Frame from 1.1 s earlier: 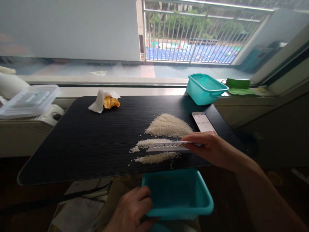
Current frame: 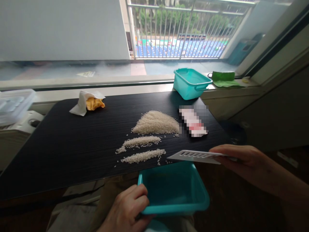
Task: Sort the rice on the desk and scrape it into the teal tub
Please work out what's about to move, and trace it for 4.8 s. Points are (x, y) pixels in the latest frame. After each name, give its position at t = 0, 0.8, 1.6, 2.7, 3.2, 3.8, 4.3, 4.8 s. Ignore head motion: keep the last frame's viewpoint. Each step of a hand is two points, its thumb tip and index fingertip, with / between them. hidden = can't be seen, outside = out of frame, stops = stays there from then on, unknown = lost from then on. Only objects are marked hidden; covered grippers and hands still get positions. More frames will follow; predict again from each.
white slotted plastic scraper: (198, 157) (188, 154) (191, 148) (192, 153) (188, 149) (189, 154) (185, 156) (184, 143)
right hand: (215, 158)/(207, 157) (204, 156)/(197, 156) (205, 150)/(200, 150) (206, 155)/(200, 155) (200, 150)/(195, 150) (203, 157)/(198, 157) (200, 157)/(194, 158) (196, 143)/(193, 146)

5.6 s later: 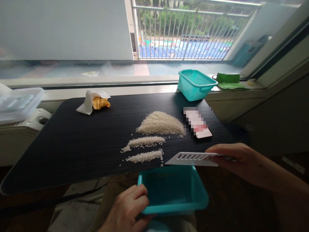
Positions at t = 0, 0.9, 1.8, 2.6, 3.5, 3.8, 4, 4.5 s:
white slotted plastic scraper: (195, 159) (185, 143) (192, 159) (185, 145) (190, 159) (185, 146) (180, 142) (183, 152)
right hand: (209, 158)/(203, 159) (199, 145)/(194, 145) (205, 158)/(200, 158) (196, 146)/(191, 147) (203, 158)/(198, 159) (197, 148)/(192, 147) (190, 143)/(186, 144) (194, 152)/(189, 152)

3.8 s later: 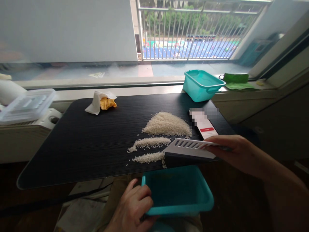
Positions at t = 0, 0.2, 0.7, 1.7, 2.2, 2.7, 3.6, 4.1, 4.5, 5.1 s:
white slotted plastic scraper: (192, 148) (187, 144) (191, 154) (196, 158) (194, 159) (186, 144) (190, 159) (184, 146) (189, 158) (185, 148)
teal plastic tub: (177, 191) (175, 191) (176, 191) (177, 192) (175, 192) (173, 191) (173, 191) (169, 191) stops
left hand: (155, 206)/(148, 214) (156, 206)/(149, 213) (155, 204)/(149, 213) (154, 206)/(150, 214) (152, 206)/(148, 214) (152, 206)/(147, 214) (150, 207)/(145, 215) (146, 208)/(142, 213) stops
right hand: (205, 150)/(199, 149) (198, 145)/(193, 146) (202, 154)/(196, 154) (208, 159)/(203, 159) (207, 158)/(202, 159) (196, 145)/(192, 145) (202, 159)/(197, 160) (194, 146)/(189, 147) (201, 157)/(195, 159) (194, 147)/(190, 147)

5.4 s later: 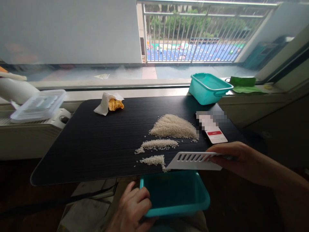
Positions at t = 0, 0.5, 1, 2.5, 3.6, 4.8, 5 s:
white slotted plastic scraper: (196, 160) (190, 159) (189, 160) (192, 153) (193, 159) (187, 158) (187, 160)
right hand: (209, 159)/(202, 160) (203, 158)/(198, 160) (201, 159)/(196, 161) (204, 154)/(198, 155) (205, 158)/(198, 159) (199, 157)/(193, 158) (197, 156)/(191, 158)

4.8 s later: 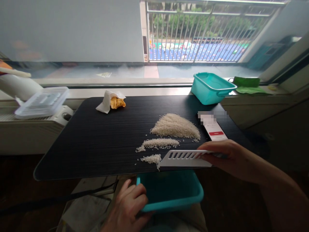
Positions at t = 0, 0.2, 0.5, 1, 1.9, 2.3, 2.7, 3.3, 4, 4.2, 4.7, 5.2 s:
white slotted plastic scraper: (188, 158) (188, 159) (185, 161) (164, 152) (164, 146) (169, 150) (185, 157) (192, 161) (186, 159) (187, 163) (182, 153) (183, 161)
small strip of white rice: (153, 159) (153, 159) (152, 161) (152, 161) (152, 161) (152, 161) (152, 163) (151, 163) (151, 163) (150, 163) stops
left hand: (150, 203)/(145, 211) (150, 203)/(145, 211) (151, 204)/(144, 212) (148, 209)/(142, 215) (149, 206)/(144, 210) (149, 205)/(145, 209) (151, 203)/(145, 209) (152, 204)/(146, 210) (150, 203)/(144, 210) (149, 203)/(143, 211) (148, 202)/(143, 211) (146, 201)/(141, 210)
right hand: (200, 157)/(194, 158) (198, 156)/(192, 157) (197, 158)/(191, 161) (177, 150)/(171, 151) (176, 146)/(171, 149) (182, 149)/(177, 151) (199, 157)/(192, 156) (205, 160)/(199, 161) (197, 157)/(191, 158) (199, 160)/(194, 162) (194, 152)/(188, 152) (194, 157)/(189, 160)

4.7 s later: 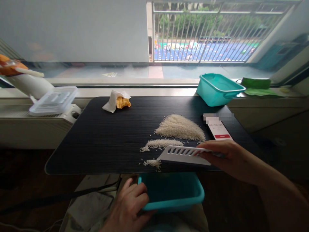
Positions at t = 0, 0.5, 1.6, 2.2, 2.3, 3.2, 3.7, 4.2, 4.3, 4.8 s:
white slotted plastic scraper: (186, 155) (188, 163) (182, 161) (176, 159) (177, 162) (180, 154) (181, 158) (178, 159) (179, 162) (174, 153)
teal plastic tub: (170, 191) (168, 191) (165, 190) (164, 190) (165, 190) (163, 190) stops
left hand: (151, 202)/(146, 210) (149, 201)/(144, 209) (147, 201)/(142, 210) (145, 201)/(140, 211) (145, 201)/(140, 210) (141, 203)/(139, 209) (142, 201)/(139, 209) (142, 201)/(138, 208) (141, 201)/(139, 208) (140, 203)/(138, 209)
right hand: (199, 155)/(192, 154) (199, 159)/(194, 162) (194, 158)/(189, 160) (189, 157)/(184, 160) (189, 159)/(184, 162) (191, 152)/(186, 153) (192, 157)/(187, 157) (189, 157)/(184, 158) (191, 158)/(185, 160) (188, 151)/(182, 151)

